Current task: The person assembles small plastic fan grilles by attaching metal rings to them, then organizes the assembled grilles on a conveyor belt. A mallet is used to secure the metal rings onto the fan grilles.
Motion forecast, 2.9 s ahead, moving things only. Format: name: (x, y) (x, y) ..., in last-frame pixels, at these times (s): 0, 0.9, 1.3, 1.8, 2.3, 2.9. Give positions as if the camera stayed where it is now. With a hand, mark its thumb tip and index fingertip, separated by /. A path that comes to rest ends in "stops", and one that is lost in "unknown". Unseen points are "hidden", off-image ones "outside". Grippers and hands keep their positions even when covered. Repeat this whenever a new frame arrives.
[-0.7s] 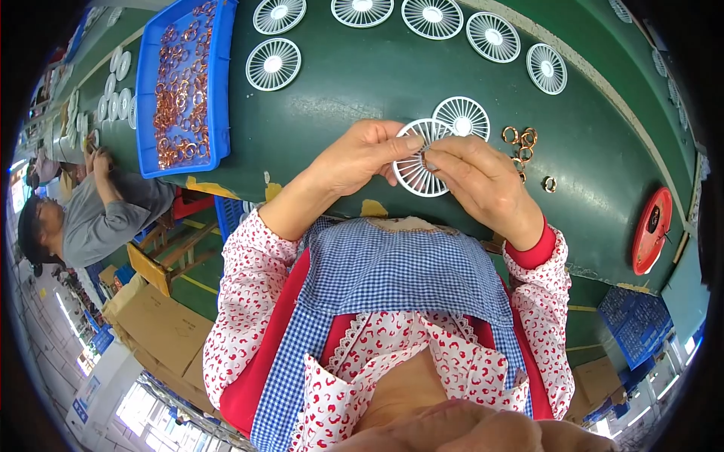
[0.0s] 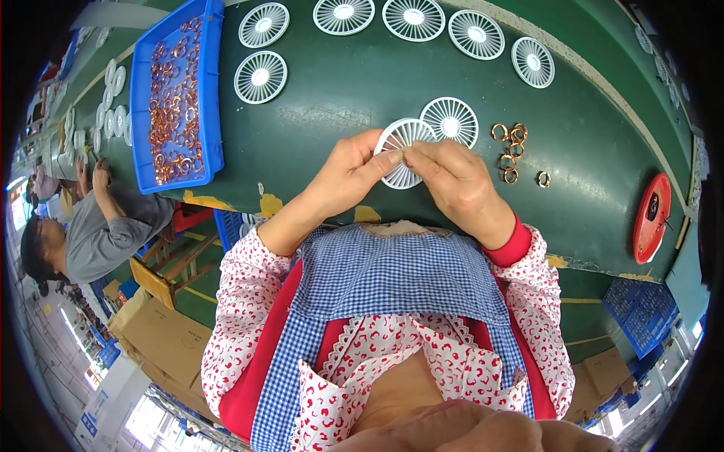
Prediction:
white plastic fan grille: (405, 153) (314, 60) stops
white plastic fan grille: (449, 125) (449, 125) (450, 126) (428, 151) (428, 148) (425, 144)
copper metal ring: hidden hidden (487, 130) (455, 142) (439, 156) (428, 147)
left hand: (401, 152)/(411, 152) (336, 101)/(346, 66) (440, 151)/(448, 97) (424, 156)/(418, 124) (424, 141)/(435, 129) (424, 154)/(432, 145)
right hand: (423, 177)/(412, 155) (498, 140)/(497, 122) (485, 136)/(488, 126) (456, 155)/(461, 146) (444, 165)/(441, 147) (439, 158)/(431, 142)

